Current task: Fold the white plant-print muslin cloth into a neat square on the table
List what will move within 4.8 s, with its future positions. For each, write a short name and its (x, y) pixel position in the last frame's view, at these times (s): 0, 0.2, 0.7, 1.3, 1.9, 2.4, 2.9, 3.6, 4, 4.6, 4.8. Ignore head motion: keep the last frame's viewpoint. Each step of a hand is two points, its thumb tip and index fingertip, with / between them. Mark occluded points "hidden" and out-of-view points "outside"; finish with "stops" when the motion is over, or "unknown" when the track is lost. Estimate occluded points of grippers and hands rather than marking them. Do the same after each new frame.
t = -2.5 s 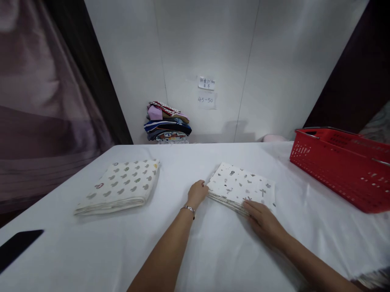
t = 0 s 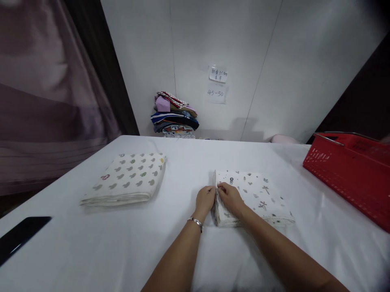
white plant-print muslin cloth: (249, 195) (249, 194) (249, 193) (246, 194) (246, 196) (239, 196) (242, 197) (244, 201) stops
left hand: (214, 189)/(218, 189) (216, 189)/(217, 189) (215, 190)/(217, 194) (220, 186)/(213, 185) (221, 189)/(210, 182) (216, 194)/(204, 185) (220, 207)/(205, 192) (218, 228)/(213, 207) (214, 232)/(218, 216) (210, 223)/(216, 211) (208, 225)/(215, 214)
right hand: (219, 189)/(216, 188) (222, 188)/(216, 187) (213, 181)/(212, 173) (273, 192)/(275, 184) (270, 191)/(274, 184) (265, 196)/(270, 187) (273, 206)/(275, 194) (268, 222)/(261, 209) (246, 231)/(238, 218) (245, 227)/(237, 219) (245, 229)/(237, 221)

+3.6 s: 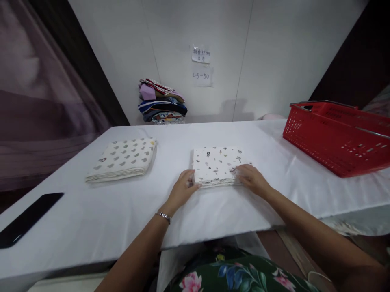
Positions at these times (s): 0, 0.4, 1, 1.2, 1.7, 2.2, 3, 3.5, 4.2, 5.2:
white plant-print muslin cloth: (219, 164) (222, 164) (221, 163) (221, 163) (221, 163) (222, 164) (227, 168) (231, 164) stops
left hand: (199, 185)/(195, 171) (196, 188)/(200, 178) (193, 183)/(199, 175) (192, 185)/(198, 178) (202, 184)/(209, 179) (200, 176)/(203, 173) (210, 184)/(208, 177) (197, 164)/(197, 155) (195, 161)/(199, 158) (215, 170)/(217, 164)
right hand: (239, 176)/(234, 168) (222, 185)/(216, 177) (221, 183)/(215, 178) (221, 184)/(215, 180) (224, 183)/(218, 177) (255, 176)/(253, 171) (251, 161)/(247, 156) (220, 197)/(213, 183) (222, 198)/(211, 187) (223, 204)/(215, 192)

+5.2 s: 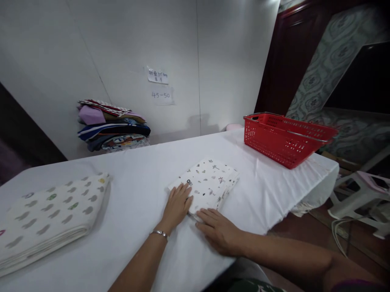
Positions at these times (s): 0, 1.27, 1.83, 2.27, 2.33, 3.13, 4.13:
white plant-print muslin cloth: (207, 184) (204, 189) (206, 190) (188, 183) stops
left hand: (192, 197)/(193, 189) (197, 200)/(196, 190) (177, 185)/(169, 183) (159, 173)/(151, 169) (157, 177)/(147, 172) (178, 212)/(181, 207) (180, 214)/(180, 207)
right hand: (208, 237)/(196, 226) (192, 174)/(193, 166) (216, 166)/(219, 162) (208, 171)/(212, 168) (205, 173)/(209, 168) (209, 191)/(204, 190) (210, 193)/(206, 191)

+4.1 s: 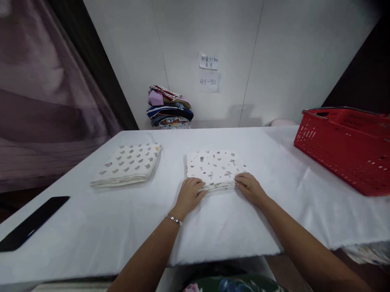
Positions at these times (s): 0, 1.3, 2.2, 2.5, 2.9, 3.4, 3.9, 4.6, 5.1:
left hand: (206, 191)/(207, 186) (203, 189)/(206, 184) (196, 186)/(202, 179) (195, 188)/(203, 183) (193, 190)/(202, 183) (196, 190)/(200, 185) (188, 178)/(188, 181) (189, 171)/(188, 175) (188, 167)/(187, 171)
right hand: (237, 183)/(233, 180) (238, 186)/(234, 179) (238, 184)/(233, 178) (238, 184)/(233, 180) (245, 184)/(238, 179) (232, 182)/(229, 174) (210, 182)/(206, 172) (197, 195)/(190, 184) (198, 195)/(189, 185)

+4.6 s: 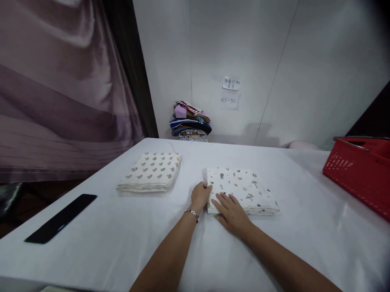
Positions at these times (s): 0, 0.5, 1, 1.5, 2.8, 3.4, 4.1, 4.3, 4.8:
white plant-print muslin cloth: (238, 188) (238, 188) (239, 188) (237, 188) (241, 197) stops
left hand: (211, 186)/(208, 190) (209, 181)/(207, 186) (209, 179)/(207, 183) (214, 182)/(209, 183) (226, 192)/(219, 180) (226, 192)/(218, 180) (205, 199)/(204, 207) (211, 202)/(206, 211) (210, 205)/(204, 210)
right hand: (219, 215)/(212, 201) (219, 214)/(212, 202) (220, 217)/(211, 203) (263, 189)/(267, 183) (224, 180)/(225, 171) (215, 178)/(214, 172) (284, 217)/(283, 208) (281, 216)/(282, 208) (278, 214)/(281, 206)

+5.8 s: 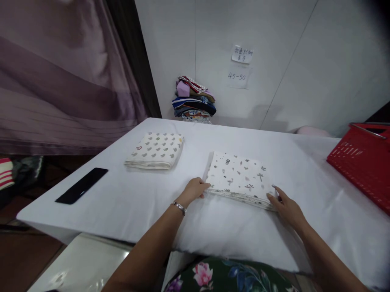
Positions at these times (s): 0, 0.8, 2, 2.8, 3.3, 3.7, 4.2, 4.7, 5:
white plant-print muslin cloth: (239, 178) (240, 177) (241, 179) (242, 179) (240, 179) (240, 179) (242, 180) (245, 173) (253, 132)
left hand: (210, 185)/(205, 188) (209, 185)/(206, 187) (215, 189)/(211, 187) (231, 175)/(222, 164) (227, 170)/(221, 160) (220, 162)/(210, 155) (223, 161)/(221, 163) (221, 155)/(223, 156) (222, 130)/(221, 116)
right hand: (269, 195)/(272, 188) (269, 194)/(272, 186) (276, 192)/(278, 182) (252, 174)/(253, 164) (251, 169)/(254, 162) (262, 169)/(269, 161) (265, 165)/(267, 163) unknown

